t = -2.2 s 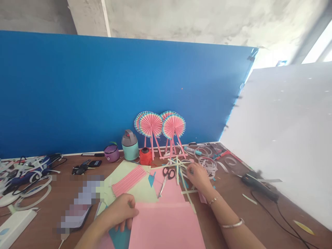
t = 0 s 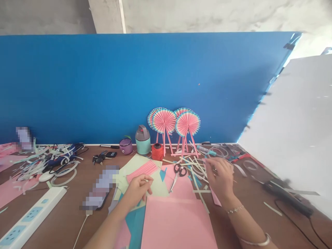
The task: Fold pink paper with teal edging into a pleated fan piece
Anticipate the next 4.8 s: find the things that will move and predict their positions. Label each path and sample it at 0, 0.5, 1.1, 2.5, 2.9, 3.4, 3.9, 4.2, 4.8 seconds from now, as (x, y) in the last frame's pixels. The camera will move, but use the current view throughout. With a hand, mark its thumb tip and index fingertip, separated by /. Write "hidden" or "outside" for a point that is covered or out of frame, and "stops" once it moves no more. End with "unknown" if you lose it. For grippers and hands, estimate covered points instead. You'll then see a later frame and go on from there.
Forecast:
teal paper strip: (209, 163) (165, 188) (164, 189) (163, 198) stops
left hand: (153, 180)/(153, 182) (155, 179)/(159, 177) (153, 187)/(149, 189) (149, 197)/(147, 197) (148, 198)/(148, 199) stops
right hand: (207, 164)/(203, 162) (175, 190)/(170, 190) (181, 192)/(177, 195) (182, 199)/(184, 202) stops

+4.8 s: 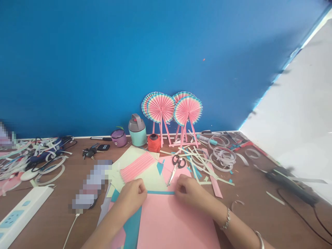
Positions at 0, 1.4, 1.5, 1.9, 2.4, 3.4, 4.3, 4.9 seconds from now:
left hand: (141, 194)/(143, 196) (140, 195)/(144, 191) (140, 195)/(144, 191) (143, 203)/(153, 194) (139, 208)/(151, 198) (150, 209)/(159, 193) stops
right hand: (182, 192)/(181, 195) (182, 193)/(181, 194) (182, 193)/(181, 194) (182, 193)/(182, 194) (182, 192)/(183, 193) (183, 193)/(183, 193) (183, 194)/(183, 194) (188, 193)/(189, 193)

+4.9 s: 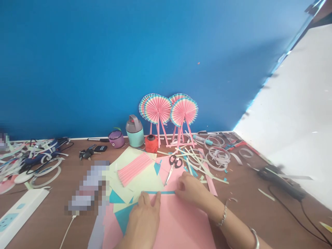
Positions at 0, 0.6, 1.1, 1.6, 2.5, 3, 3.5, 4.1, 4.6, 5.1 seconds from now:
teal paper strip: (158, 192) (158, 192) (161, 190) (158, 183) (154, 185) stops
left hand: (148, 207)/(158, 192) (148, 207)/(157, 192) (145, 205)/(156, 192) (141, 199)/(147, 185) (172, 213)/(175, 202) (173, 216)/(175, 201) stops
right hand: (184, 192)/(185, 192) (180, 189)/(184, 189) (189, 192)/(186, 192) (183, 192)/(180, 192) (181, 188)/(176, 188) (185, 182)/(178, 183) (178, 184)/(176, 189) stops

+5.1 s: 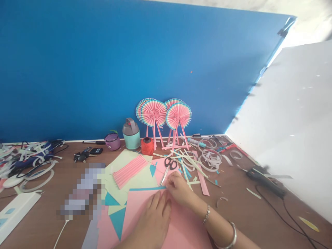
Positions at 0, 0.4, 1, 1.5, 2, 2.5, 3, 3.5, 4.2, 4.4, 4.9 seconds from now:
teal paper strip: (187, 172) (187, 172) (187, 172) (187, 172) (187, 172) (187, 172) (186, 171) stops
left hand: (168, 215)/(171, 200) (167, 215)/(170, 200) (169, 215)/(170, 201) (169, 216)/(170, 200) (169, 216)/(170, 200) (170, 217)/(169, 202) (168, 216)/(169, 203) (169, 217)/(170, 203) (165, 216)/(168, 210) (164, 214)/(167, 212) (162, 218)/(166, 208)
right hand: (170, 185)/(170, 189) (170, 183)/(172, 189) (172, 185)/(172, 189) (171, 186)/(169, 189) (172, 184)/(170, 186) (192, 171)/(191, 174) (193, 171)/(190, 174) (193, 173)/(191, 175) (188, 166)/(184, 162) (188, 167)/(185, 163) (187, 160)/(184, 163)

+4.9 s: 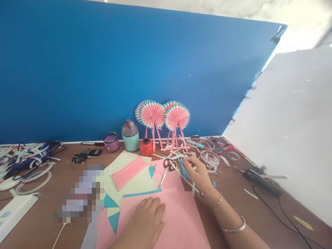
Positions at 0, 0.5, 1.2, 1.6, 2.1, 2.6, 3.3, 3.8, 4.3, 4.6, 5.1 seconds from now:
teal paper strip: (142, 194) (142, 194) (142, 194) (142, 194) (129, 196) (128, 200) stops
teal paper strip: (183, 169) (166, 188) (171, 174) (163, 188) (165, 189) (165, 189) stops
left hand: (161, 220)/(165, 209) (153, 190)/(157, 180) (152, 187)/(156, 188) (154, 191)/(161, 190) (157, 201)/(165, 198) (157, 205)/(162, 204) stops
right hand: (185, 161)/(183, 164) (175, 180)/(173, 183) (175, 176)/(169, 170) (165, 187)/(163, 192) (174, 187)/(176, 189) (172, 185)/(176, 189) (170, 186)/(175, 191) (171, 190)/(173, 191) stops

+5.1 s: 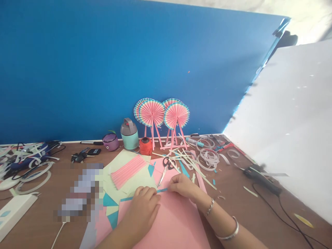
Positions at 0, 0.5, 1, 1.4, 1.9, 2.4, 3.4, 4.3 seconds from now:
left hand: (156, 203)/(161, 203) (156, 202)/(161, 203) (156, 202)/(162, 201) (160, 203)/(165, 192) (161, 205)/(164, 192) (160, 205)/(164, 192) (161, 205)/(165, 192) (155, 206)/(160, 208)
right hand: (171, 190)/(174, 190) (172, 190)/(174, 190) (172, 190)/(175, 189) (172, 190)/(173, 190) (175, 188)/(177, 190) (177, 188)/(179, 189) (180, 188)/(181, 189) (177, 182)/(180, 187)

